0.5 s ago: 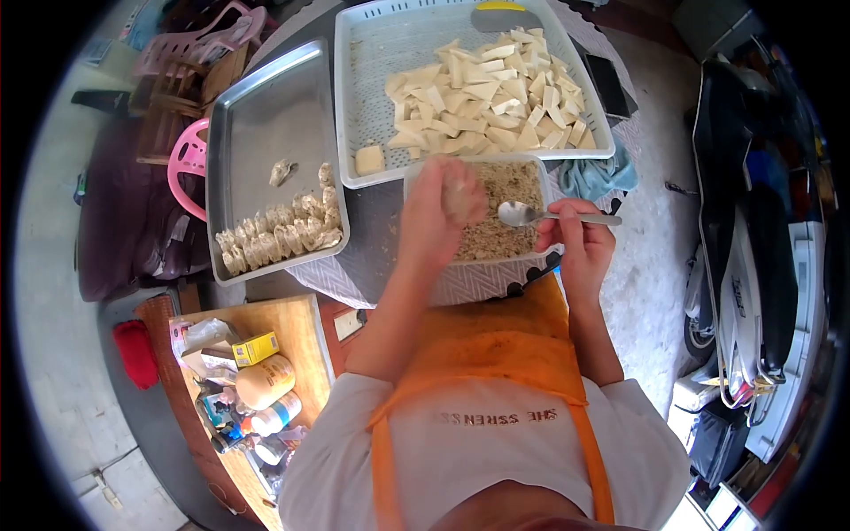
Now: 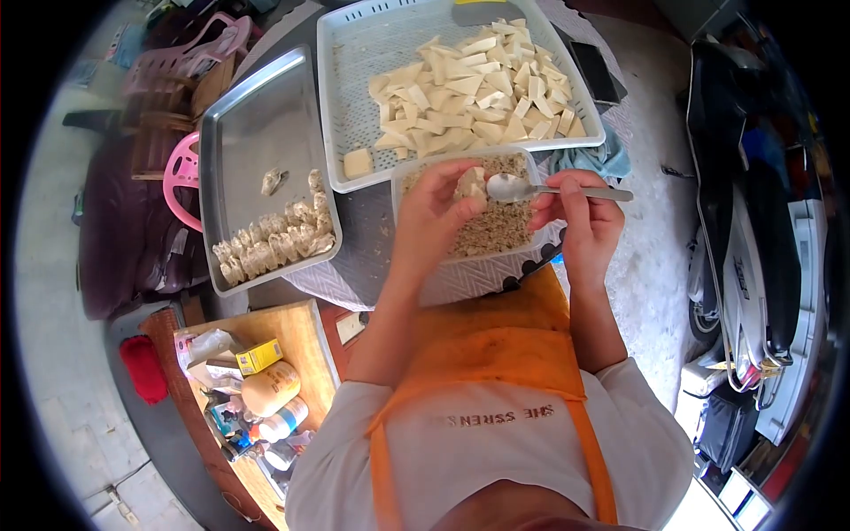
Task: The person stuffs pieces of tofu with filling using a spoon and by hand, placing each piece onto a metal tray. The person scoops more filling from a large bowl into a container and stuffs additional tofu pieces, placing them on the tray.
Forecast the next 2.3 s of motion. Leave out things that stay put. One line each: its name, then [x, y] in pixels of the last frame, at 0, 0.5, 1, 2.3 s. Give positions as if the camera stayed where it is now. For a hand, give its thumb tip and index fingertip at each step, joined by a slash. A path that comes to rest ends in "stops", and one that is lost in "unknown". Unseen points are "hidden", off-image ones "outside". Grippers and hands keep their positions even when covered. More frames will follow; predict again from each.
metal spoon: [547, 190] [549, 196] [543, 199] [564, 206]
stuffed tofu piece: [470, 187] [436, 207] [435, 204] [286, 256]
left hand: [475, 194]/[477, 165] [422, 171]/[442, 196] [418, 165]/[438, 195] [279, 247]/[288, 241]
right hand: [571, 180]/[555, 179] [573, 187]/[557, 186] [569, 189]/[552, 187] [587, 196]/[570, 197]

